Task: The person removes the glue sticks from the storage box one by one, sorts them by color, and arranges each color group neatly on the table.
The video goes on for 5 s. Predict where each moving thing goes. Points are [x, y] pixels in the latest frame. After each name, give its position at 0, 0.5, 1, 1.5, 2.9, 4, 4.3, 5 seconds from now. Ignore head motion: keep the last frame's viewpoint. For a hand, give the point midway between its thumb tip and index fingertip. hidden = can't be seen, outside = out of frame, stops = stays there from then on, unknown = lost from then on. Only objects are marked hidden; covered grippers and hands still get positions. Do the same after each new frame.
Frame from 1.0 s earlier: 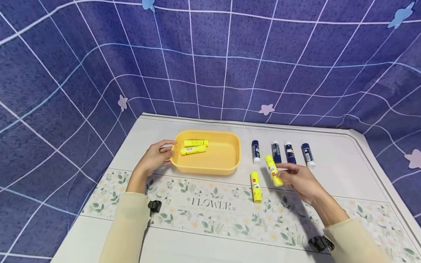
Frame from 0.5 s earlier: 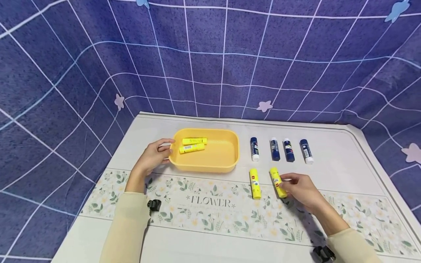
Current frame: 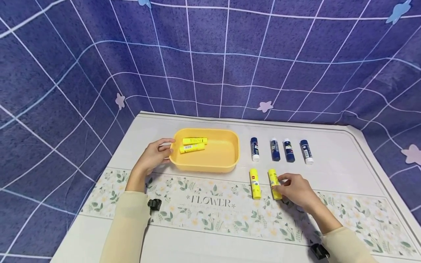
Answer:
yellow glue stick: [192, 148] [192, 148] [192, 148] [192, 148] [189, 149] [218, 136] [244, 136] [296, 172]
right hand: [271, 184] [273, 183] [256, 145] [207, 137] [188, 148] [216, 136] [242, 135] [291, 170]

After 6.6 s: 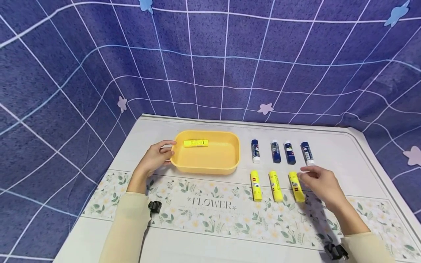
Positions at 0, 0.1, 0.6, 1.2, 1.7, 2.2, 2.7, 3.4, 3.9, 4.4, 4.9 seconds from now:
yellow glue stick: [196, 143] [196, 143] [196, 143] [196, 143] [196, 143] [193, 143] [195, 144] [197, 148] [198, 151] [213, 136] [282, 149]
right hand: [294, 171] [291, 164] [255, 148] [211, 139] [200, 140] [193, 139] [197, 145] [198, 148] [196, 152] [213, 139] [280, 152]

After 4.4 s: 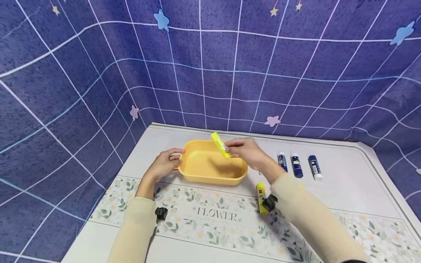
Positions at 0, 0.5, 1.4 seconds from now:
yellow glue stick: [221, 145] [289, 160] [324, 203]
right hand: [221, 148] [287, 163] [322, 204]

